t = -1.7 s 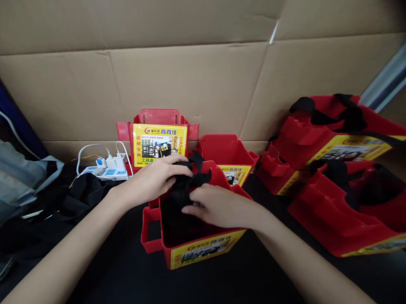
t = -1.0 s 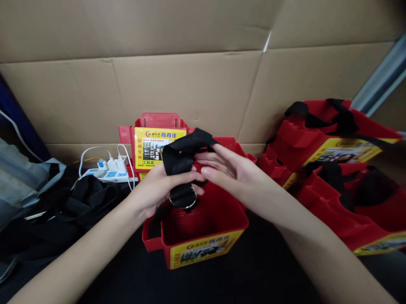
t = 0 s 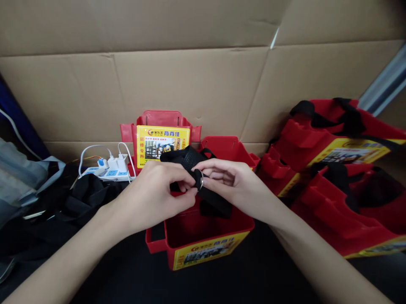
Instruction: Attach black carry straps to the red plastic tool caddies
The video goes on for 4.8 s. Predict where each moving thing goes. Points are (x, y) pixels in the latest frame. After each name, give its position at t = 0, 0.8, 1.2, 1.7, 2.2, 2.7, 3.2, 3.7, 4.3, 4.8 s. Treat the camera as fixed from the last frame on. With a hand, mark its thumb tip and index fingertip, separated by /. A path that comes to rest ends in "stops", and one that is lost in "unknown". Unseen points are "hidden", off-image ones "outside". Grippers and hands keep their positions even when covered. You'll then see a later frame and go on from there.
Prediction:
black carry strap: (197, 173) (194, 176) (188, 171) (205, 178) (201, 176) (205, 175) (249, 132) (192, 174) (182, 199) (188, 202)
left hand: (192, 188)/(195, 193) (183, 179)/(199, 173) (135, 149)/(137, 134) (184, 243)/(211, 175) (200, 189)/(200, 173) (179, 185)/(180, 189) (124, 166)/(130, 166) (155, 139)/(158, 125) (173, 177)/(165, 168) (164, 180)/(159, 187)
right hand: (199, 180)/(192, 170) (211, 181)/(197, 180) (233, 184)/(228, 196) (224, 167)/(215, 156) (199, 179)/(204, 165) (227, 163)/(218, 163) unknown

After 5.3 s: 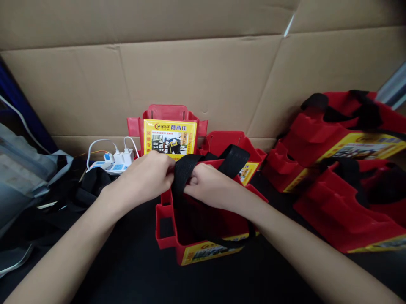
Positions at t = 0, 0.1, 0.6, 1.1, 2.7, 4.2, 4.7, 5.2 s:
red plastic tool caddy: (211, 217) (210, 217) (207, 221) (232, 234) (185, 218) (179, 231) (173, 233) (172, 233)
black carry strap: (185, 182) (185, 181) (194, 197) (259, 195) (224, 194) (224, 203) (223, 206) (242, 193)
left hand: (170, 172)/(170, 178) (170, 171)/(169, 178) (167, 172)/(169, 178) (170, 176)/(173, 180) (151, 171)/(144, 177) (174, 177)/(181, 179) (171, 179)/(174, 182) (171, 180)/(178, 181)
right hand: (183, 184)/(188, 187) (184, 182)/(185, 185) (193, 186)/(202, 190) (399, 195)/(351, 211) (234, 193)/(226, 188) (245, 193)/(237, 189) (239, 196)/(227, 172) (246, 193)/(243, 187)

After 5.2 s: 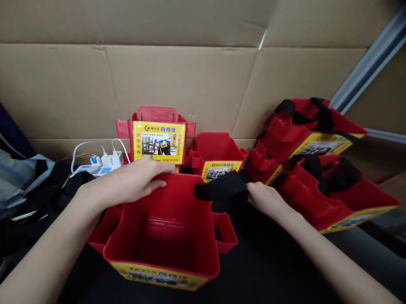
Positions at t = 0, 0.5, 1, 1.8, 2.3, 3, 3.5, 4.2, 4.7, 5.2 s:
red plastic tool caddy: (164, 231) (164, 232) (164, 231) (279, 127) (231, 133) stops
black carry strap: (228, 190) (219, 200) (234, 207) (277, 225) (277, 225) (244, 205) (170, 222) hidden hidden hidden
red plastic tool caddy: (333, 194) (333, 194) (333, 194) (333, 194) (333, 194) (333, 194) (333, 194) (286, 212) (187, 212) (189, 227)
black carry strap: (330, 176) (330, 176) (330, 176) (330, 176) (330, 176) (330, 176) (330, 176) (271, 190) (180, 189) (201, 184)
left hand: (162, 180)/(169, 182) (160, 181)/(171, 180) (161, 181)/(168, 183) (156, 139)/(156, 131) (185, 171)/(188, 167) (215, 241)/(220, 197) (161, 222)/(169, 210) (102, 182)/(99, 152) (165, 222)/(168, 224) (194, 172)/(188, 180)
right hand: (232, 190)/(229, 185) (208, 196)/(196, 188) (224, 191)/(214, 191) (310, 148)/(302, 141) (245, 130)/(237, 129) (251, 228)/(246, 208) (218, 241)/(208, 212) (274, 235)/(256, 232) (174, 259)/(169, 258) (202, 181)/(198, 151)

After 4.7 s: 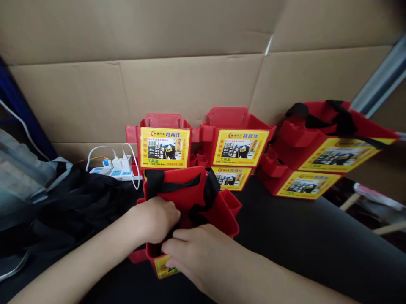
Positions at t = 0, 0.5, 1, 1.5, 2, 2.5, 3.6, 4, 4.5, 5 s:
red plastic tool caddy: (190, 215) (190, 230) stops
black carry strap: (184, 193) (202, 187) (190, 183) (194, 188) (191, 195) (196, 189) (190, 192) (199, 185) (200, 197) (223, 167)
left hand: (168, 224)/(172, 226) (196, 175)/(191, 183) (162, 218)/(184, 189) (183, 188)/(183, 193) (194, 189)/(195, 199) (194, 183)/(190, 195) (199, 197)/(206, 190) (184, 189)/(183, 177) (192, 200)/(193, 187) (180, 194)/(186, 183)
right hand: (176, 262)/(171, 261) (203, 185)/(201, 155) (212, 181)/(202, 170) (200, 199)/(195, 177) (197, 204)/(185, 185) (206, 182)/(187, 166) (199, 196)/(193, 161) (220, 184)/(204, 156) (209, 190)/(202, 191) (269, 135)/(244, 141)

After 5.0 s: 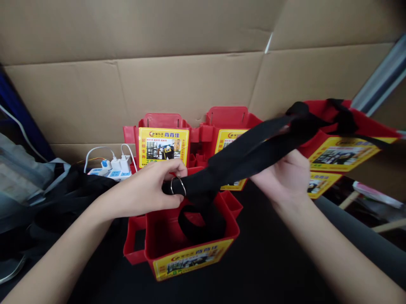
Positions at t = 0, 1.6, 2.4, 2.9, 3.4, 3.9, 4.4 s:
red plastic tool caddy: (189, 233) (189, 233) (192, 231) (198, 240) (201, 239) (195, 241) (194, 229)
black carry strap: (222, 169) (187, 174) (207, 214) (207, 227) (218, 199) (146, 206) hidden
left hand: (179, 196)/(185, 185) (144, 168)/(144, 170) (173, 178)/(172, 182) (177, 180)/(178, 184) (170, 177)/(178, 180) (175, 182)/(176, 184) (175, 179)/(174, 184)
right hand: (269, 135)/(243, 142) (182, 205)/(179, 199) (218, 238)/(216, 240) (174, 220)/(194, 226) (199, 167)/(212, 189) (161, 211)/(175, 216) unknown

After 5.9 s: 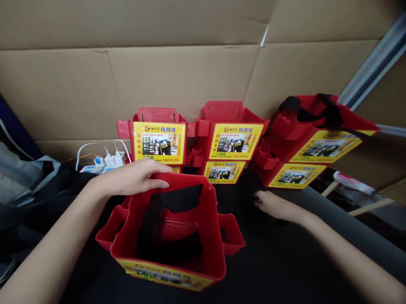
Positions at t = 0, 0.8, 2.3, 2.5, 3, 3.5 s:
red plastic tool caddy: (171, 232) (171, 233) (180, 233) (179, 230) (236, 199) (295, 185)
black carry strap: (244, 201) (220, 208) (258, 204) (263, 207) (252, 200) (227, 183)
left hand: (170, 184)/(169, 186) (170, 184)/(168, 186) (149, 229)/(165, 188) (134, 258)/(157, 229) (214, 219)/(215, 186) (208, 249)/(211, 172)
right hand: (251, 196)/(257, 201) (235, 188)/(233, 183) (248, 205)/(253, 182) (250, 211)/(249, 187) unknown

